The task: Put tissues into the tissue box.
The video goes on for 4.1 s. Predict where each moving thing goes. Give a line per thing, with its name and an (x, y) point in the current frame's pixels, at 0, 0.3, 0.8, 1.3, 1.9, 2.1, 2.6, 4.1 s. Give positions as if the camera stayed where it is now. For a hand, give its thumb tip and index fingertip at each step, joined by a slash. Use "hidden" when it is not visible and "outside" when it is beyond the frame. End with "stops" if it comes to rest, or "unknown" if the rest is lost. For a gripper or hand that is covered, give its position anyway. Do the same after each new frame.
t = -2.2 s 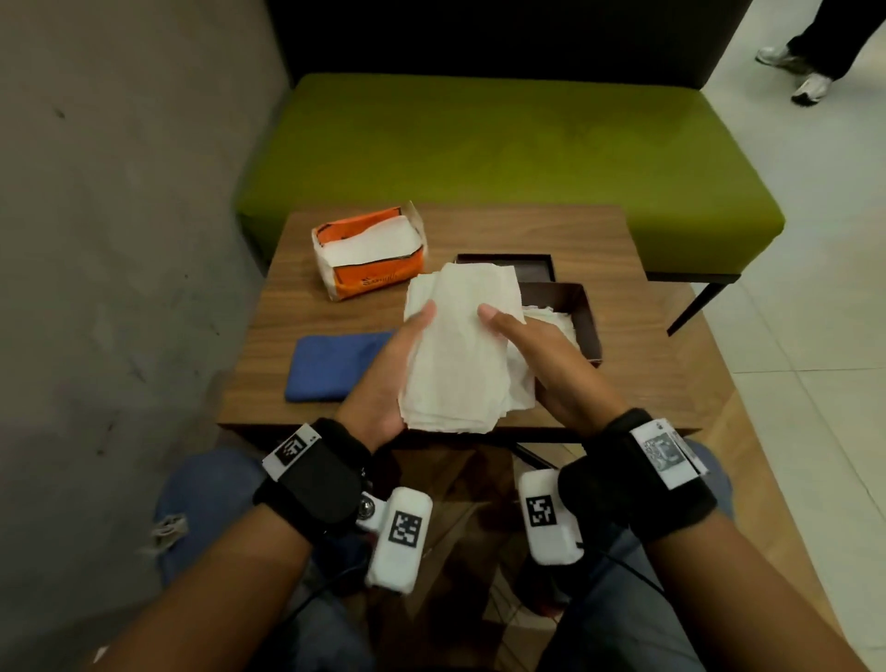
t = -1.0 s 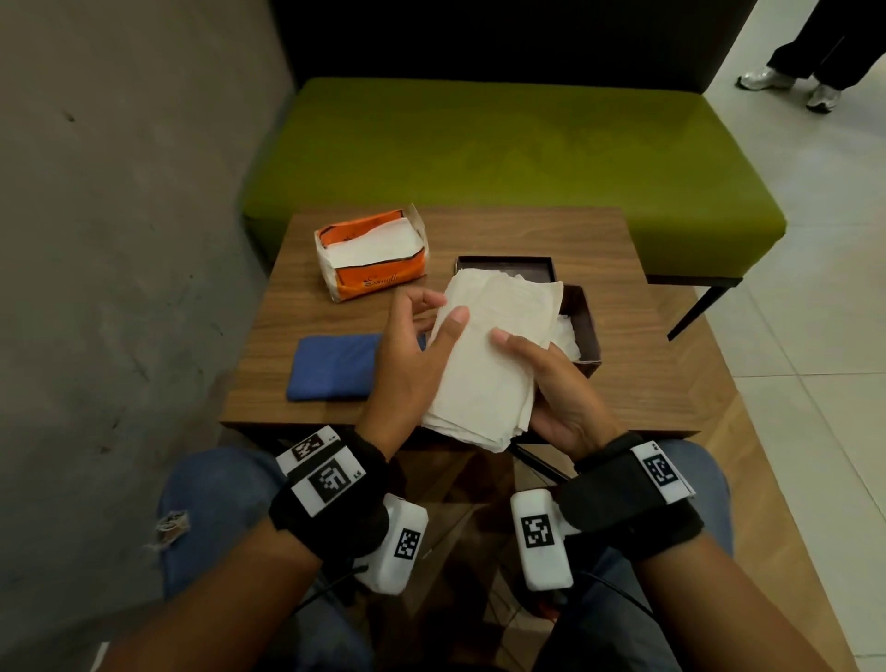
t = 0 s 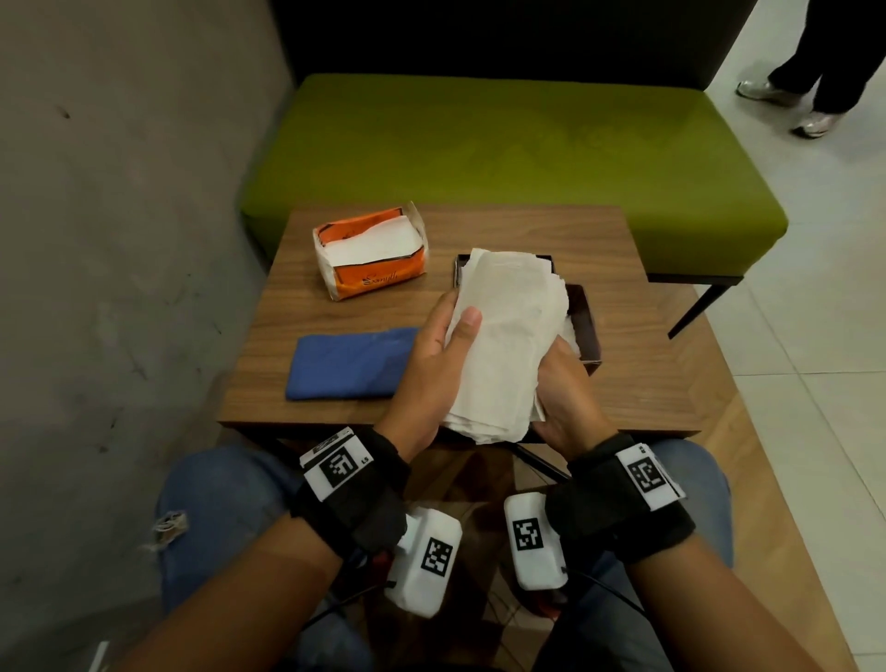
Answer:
stack of white tissues: (504, 344) (506, 343) (526, 309) (466, 322) (472, 315) (459, 299) (534, 315) (524, 332)
left hand: (477, 303)/(479, 283) (491, 310)/(477, 296) (489, 320)/(488, 310) (446, 300)/(440, 277) (440, 292)/(440, 268) (431, 279)/(426, 250) (504, 375)/(517, 345) (489, 316)/(471, 324)
right hand: (507, 315)/(490, 313) (545, 295)/(494, 296) (519, 300)/(514, 279) (486, 305)/(477, 293) (503, 305)/(498, 287) (521, 301)/(517, 295) (537, 292)/(514, 285) (566, 328)/(582, 326)

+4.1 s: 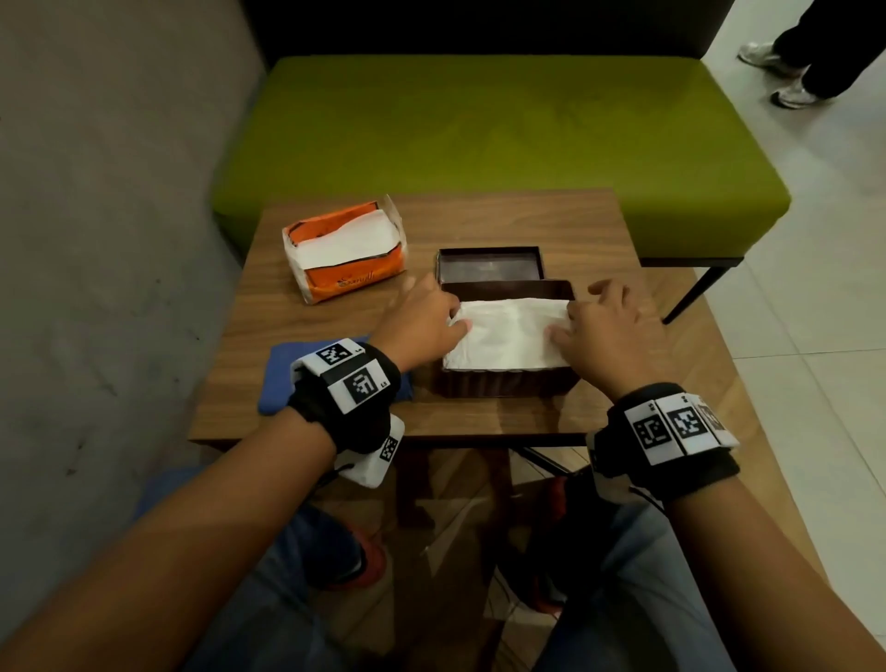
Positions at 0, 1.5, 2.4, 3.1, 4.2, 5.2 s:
stack of white tissues: (347, 241) (367, 239) (359, 241) (298, 191) (447, 330) (508, 299)
left hand: (469, 318)/(450, 328) (357, 261)/(347, 248) (338, 242)/(342, 238) (273, 196)/(285, 191) (417, 327)/(427, 302) (453, 300)/(446, 269)
right hand: (553, 328)/(570, 325) (472, 353)/(470, 344) (471, 350)/(469, 347) (469, 357)/(480, 334) (463, 295)/(467, 272) (553, 299)/(555, 267)

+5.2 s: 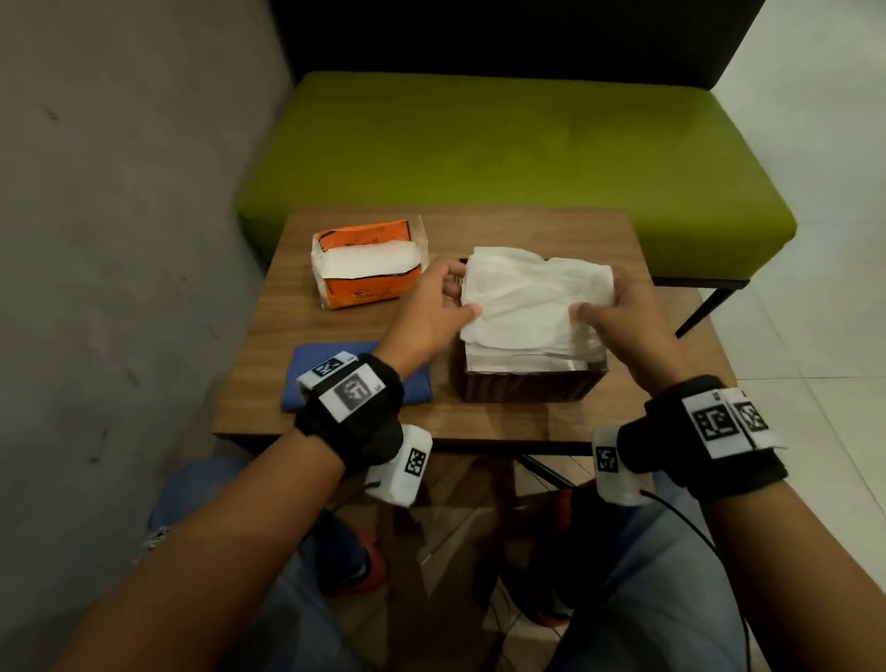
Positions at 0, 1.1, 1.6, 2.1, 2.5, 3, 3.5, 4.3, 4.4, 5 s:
stack of white tissues: (534, 306) (576, 366) stops
stack of white tissues: (370, 259) (393, 262) (395, 261) (391, 239) (369, 207) (359, 243) (431, 380) (475, 390) (476, 389) (498, 395)
left hand: (478, 307)/(471, 277) (379, 290)/(373, 265) (377, 281)/(372, 268) (376, 250)/(369, 234) (361, 213)/(351, 190) (332, 226)/(360, 214) (407, 333)/(414, 338) (442, 323)/(455, 322) (442, 324)/(455, 319) (452, 337)/(444, 327)
right hand: (573, 309)/(575, 279) (497, 358)/(494, 345) (495, 355)/(492, 344) (496, 354)/(493, 343) (496, 355)/(493, 344) (490, 337)/(505, 316) (449, 341)/(455, 326) (521, 330)/(474, 337) (471, 359)/(487, 329) (509, 352)/(481, 342)

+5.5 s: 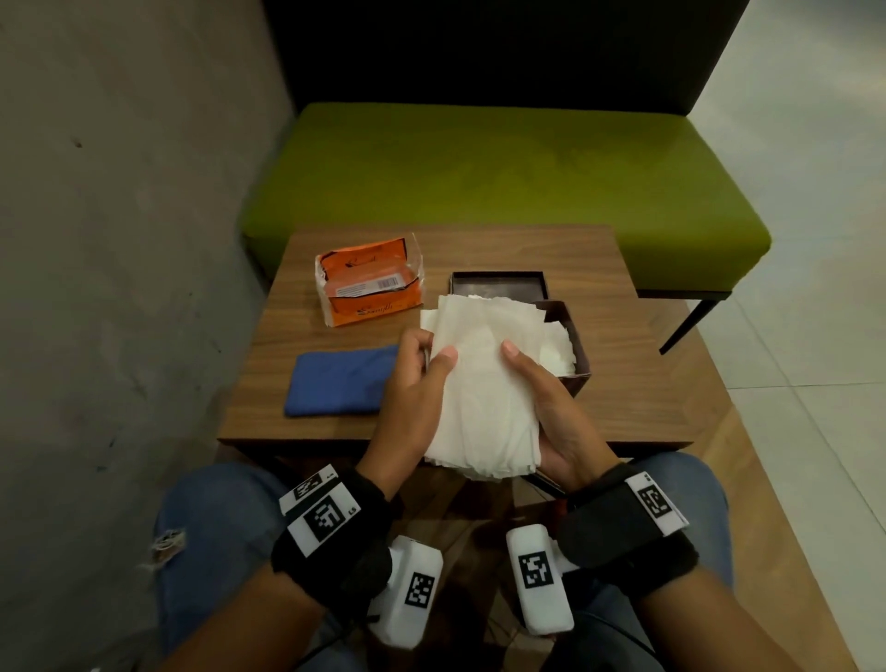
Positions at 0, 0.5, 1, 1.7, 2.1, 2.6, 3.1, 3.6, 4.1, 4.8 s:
stack of white tissues: (485, 385) (493, 386) (489, 386) (480, 375) (487, 345) (454, 365) (474, 359) (525, 320) (515, 343) (505, 345)
left hand: (454, 342)/(449, 344) (453, 331)/(428, 305) (476, 317)/(483, 316) (442, 329)/(434, 315) (407, 308)/(417, 305) (431, 324)/(421, 309) (459, 315)/(436, 295) (476, 317)/(478, 307) (477, 330)/(465, 305) (484, 363)/(485, 338)
right hand: (498, 348)/(476, 341) (498, 354)/(488, 339) (492, 341)/(484, 332) (518, 321)/(494, 322) (521, 340)/(524, 321) (486, 342)/(478, 335) (466, 377)/(466, 351) (563, 304)/(563, 291) (545, 335)/(570, 294) (517, 361)/(505, 326)

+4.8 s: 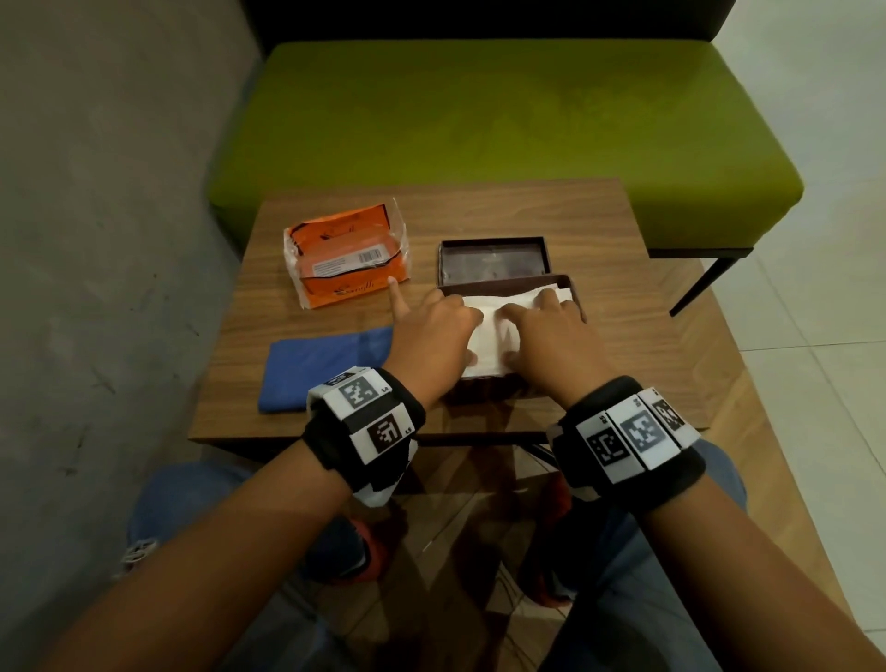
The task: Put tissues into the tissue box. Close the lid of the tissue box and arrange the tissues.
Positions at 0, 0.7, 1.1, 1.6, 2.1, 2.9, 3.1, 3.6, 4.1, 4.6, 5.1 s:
stack of white tissues: (498, 330) (514, 315) (514, 315) (514, 315) hidden hidden hidden hidden hidden hidden hidden
brown woven tissue box: (509, 342) (509, 342) (509, 342) (509, 342) (509, 342) (509, 342) (509, 342) (509, 342) (504, 325) (507, 283) (507, 314)
dark brown box lid: (494, 260) (494, 260) (483, 238) (507, 135) (509, 298) (523, 304) (519, 299) (505, 293) (505, 300) (508, 312) hidden
left hand: (475, 350)/(477, 320) (427, 291)/(451, 276) (437, 289)/(442, 280) (399, 131)/(397, 119) (437, 246)/(441, 277) (477, 250)/(461, 258) (529, 266)/(530, 234) (520, 296)/(524, 251) (449, 246)/(414, 225) (437, 216)/(429, 229) (460, 346)/(454, 288)
right hand: (512, 346)/(499, 306) (474, 372)/(481, 313) (487, 363)/(482, 320) (562, 224)/(610, 178) (584, 279)/(581, 315) (573, 298)/(592, 291) (572, 279)/(590, 240) (533, 274)/(556, 248) (556, 261)/(601, 242) (556, 238)/(571, 258) (530, 349)/(575, 287)

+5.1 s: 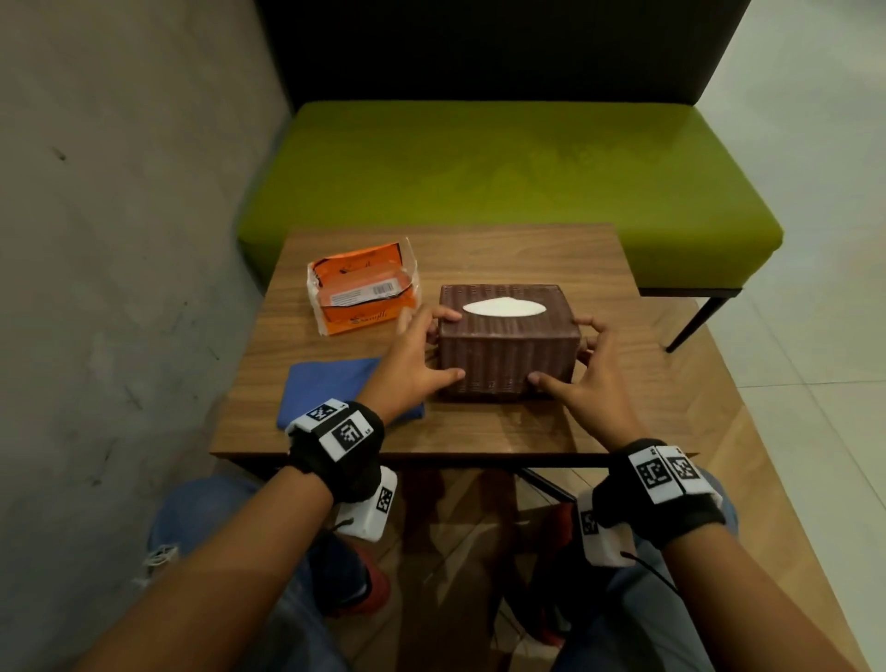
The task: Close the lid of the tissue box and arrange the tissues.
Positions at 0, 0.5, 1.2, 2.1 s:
single white tissue: (504, 306) (510, 325) (521, 325) (505, 319)
left hand: (465, 369)/(461, 317) (502, 316)/(499, 302) (506, 319)/(505, 319) (469, 342)/(445, 294)
right hand: (529, 374)/(569, 318) (482, 345)/(541, 287) (485, 348)/(551, 285) (515, 355)/(562, 308)

